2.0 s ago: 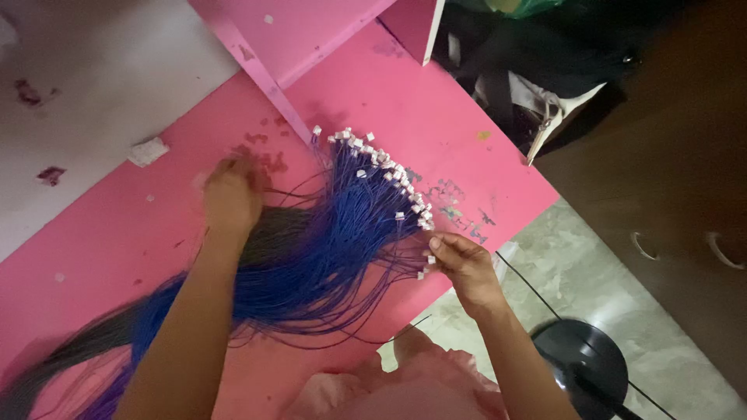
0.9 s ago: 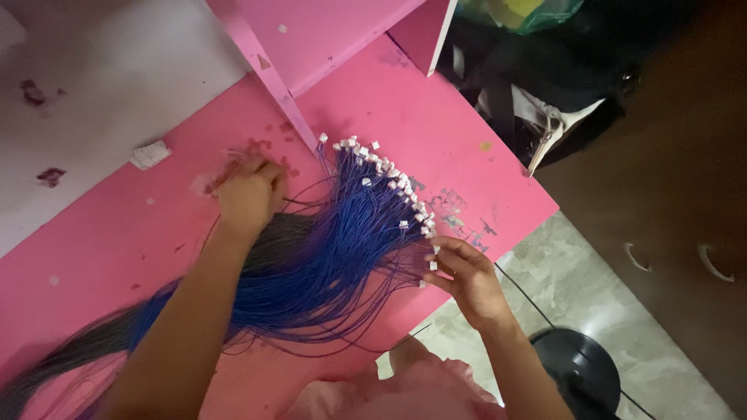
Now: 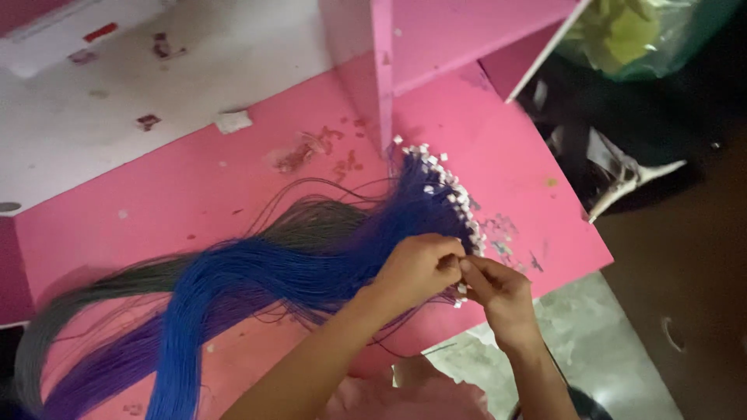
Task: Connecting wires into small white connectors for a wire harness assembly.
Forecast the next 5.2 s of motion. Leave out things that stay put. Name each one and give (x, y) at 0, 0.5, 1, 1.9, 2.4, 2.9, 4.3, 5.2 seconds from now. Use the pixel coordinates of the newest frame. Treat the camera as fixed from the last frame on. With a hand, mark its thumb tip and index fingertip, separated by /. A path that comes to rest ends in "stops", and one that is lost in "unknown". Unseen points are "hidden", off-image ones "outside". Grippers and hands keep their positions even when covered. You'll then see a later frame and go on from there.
bundle of blue and purple wires with white connectors: (364, 259) (353, 264) (348, 266) (374, 254) (374, 254) (371, 252) (377, 246) (366, 251)
left hand: (459, 267)/(459, 259) (450, 262)/(452, 256) (447, 260)/(450, 252) (459, 268)/(463, 263) (456, 275)/(461, 261) (457, 277)/(460, 264) (460, 267)/(460, 257) (442, 244)/(447, 232)
right hand: (467, 265)/(459, 262) (470, 266)/(459, 263) (466, 266)/(456, 262) (472, 268)/(458, 268) (476, 273)/(461, 266) (468, 281)/(467, 259) (476, 266)/(463, 266) (478, 273)/(480, 259)

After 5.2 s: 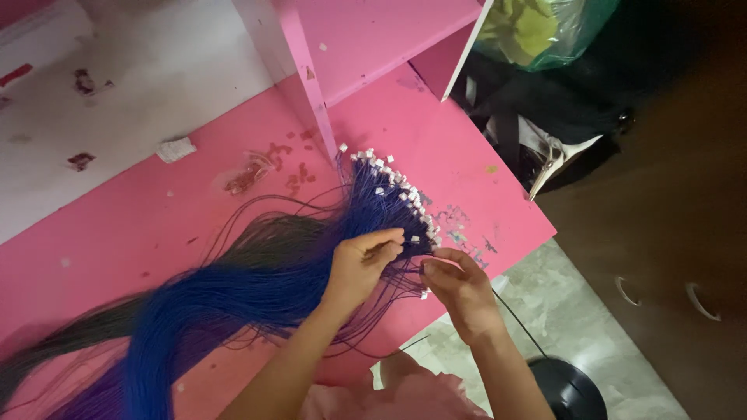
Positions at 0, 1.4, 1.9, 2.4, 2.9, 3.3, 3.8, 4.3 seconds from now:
bundle of blue and purple wires with white connectors: (324, 266) (335, 260) (334, 261) (334, 262) (327, 268) (336, 257) stops
left hand: (395, 246)/(399, 233) (411, 281)/(415, 269) (411, 278)/(414, 267) (414, 279)/(416, 271) (404, 251)/(403, 246) (290, 191)/(286, 181) (286, 183)/(280, 178) (277, 179)/(271, 170)
right hand: (433, 267)/(435, 253) (430, 278)/(433, 250) (426, 275)/(417, 279) (430, 272)/(416, 272) (444, 284)/(435, 275) (422, 302)/(430, 298) (423, 277)/(433, 277) (417, 290)/(416, 288)

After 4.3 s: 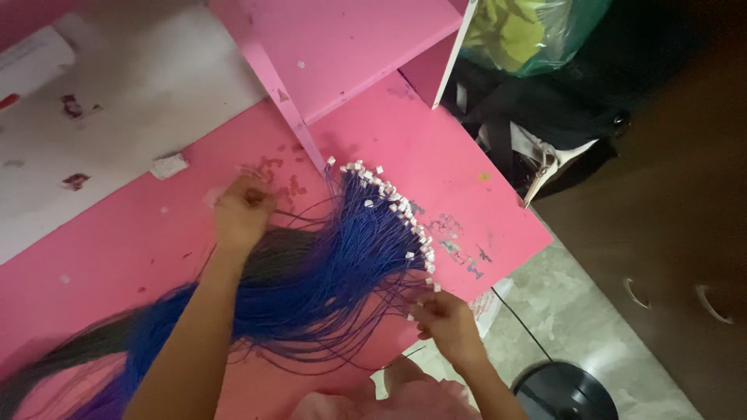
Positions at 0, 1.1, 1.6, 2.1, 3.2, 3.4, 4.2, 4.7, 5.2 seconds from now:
bundle of blue and purple wires with white connectors: (331, 271) (336, 286) (335, 283) (332, 289) (341, 280) (339, 279) (342, 282) stops
left hand: (271, 199)/(265, 190) (413, 326)/(416, 317) (410, 312)/(415, 305) (413, 322)/(414, 313) (296, 207)/(294, 203) (301, 209)/(297, 209) (409, 321)/(413, 309) (412, 322)/(415, 313) (418, 325)/(419, 320)
right hand: (415, 308)/(414, 306) (423, 318)/(415, 322) (432, 310)/(421, 307) (425, 311)/(416, 314) (423, 335)/(430, 318) (428, 316)/(428, 308) (427, 318)/(425, 304) (426, 320)/(420, 313) (427, 323)/(424, 313)

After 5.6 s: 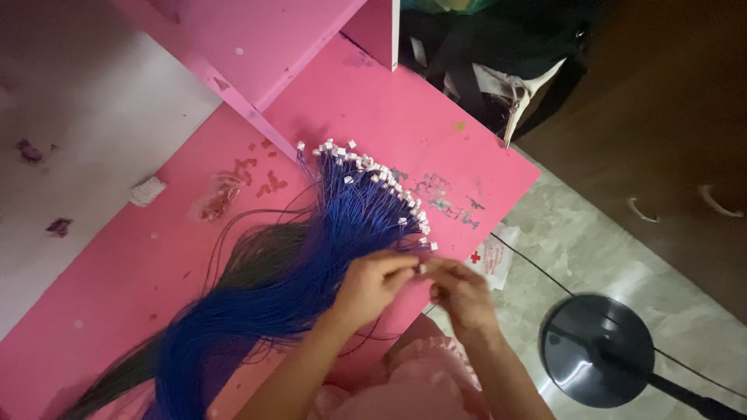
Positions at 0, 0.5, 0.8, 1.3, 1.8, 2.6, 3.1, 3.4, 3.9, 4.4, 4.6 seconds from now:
left hand: (410, 273)/(411, 263) (409, 281)/(402, 263) (398, 265)/(388, 253) (406, 259)/(398, 255) (410, 272)/(414, 258) (404, 253)/(402, 240) (408, 248)/(399, 237) (411, 257)/(406, 247) (406, 256)/(404, 238) (406, 256)/(401, 228) (406, 259)/(407, 245)
right hand: (433, 272)/(429, 268) (446, 302)/(440, 294) (452, 300)/(449, 291) (425, 261)/(420, 257) (433, 251)/(425, 251) (432, 260)/(427, 259) (434, 277)/(423, 276) (431, 270)/(424, 271) (426, 279)/(435, 264) (421, 285)/(437, 256) (419, 284)/(439, 254)

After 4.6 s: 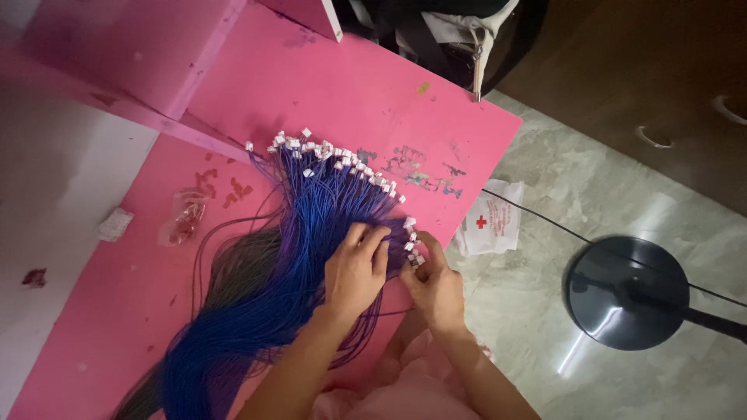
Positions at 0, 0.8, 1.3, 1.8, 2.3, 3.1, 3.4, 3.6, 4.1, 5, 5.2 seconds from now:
left hand: (385, 244)/(385, 229) (384, 238)/(382, 224) (386, 236)/(376, 210) (386, 236)/(364, 202) (378, 217)/(369, 212) (382, 226)/(371, 205) (382, 230)/(381, 219) (382, 228)/(367, 201) (380, 235)/(377, 219) (379, 229)/(361, 205) (380, 230)/(373, 216)
right hand: (407, 267)/(422, 232) (402, 269)/(419, 219) stops

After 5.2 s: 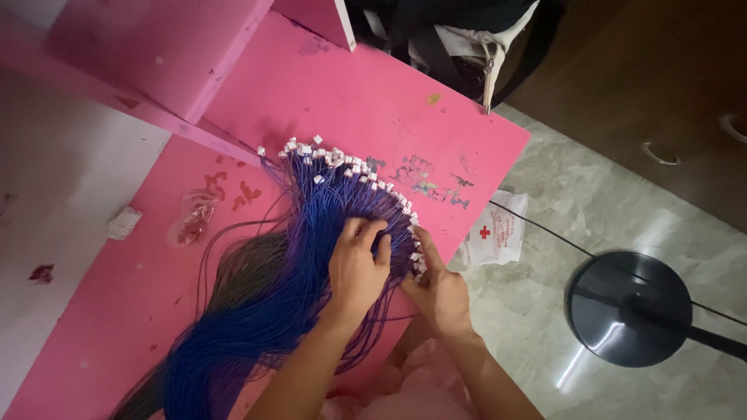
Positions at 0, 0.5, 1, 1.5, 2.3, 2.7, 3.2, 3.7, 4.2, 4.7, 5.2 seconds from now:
left hand: (387, 237)/(381, 223) (386, 236)/(364, 205) (386, 243)/(384, 223) (386, 244)/(385, 225) (379, 226)/(372, 218) (369, 212)/(369, 203) (379, 201)/(363, 200) (379, 239)/(389, 221) (374, 240)/(371, 222) (366, 226)/(355, 212) (375, 226)/(364, 224)
right hand: (408, 281)/(423, 228) (408, 279)/(423, 227) (409, 281)/(424, 230) (410, 281)/(425, 230) (410, 280)/(425, 230) (409, 280)/(424, 230) (410, 281)/(426, 230) (426, 257)/(425, 231) (403, 234)/(412, 216) (403, 238)/(423, 220) (399, 239)/(416, 219)

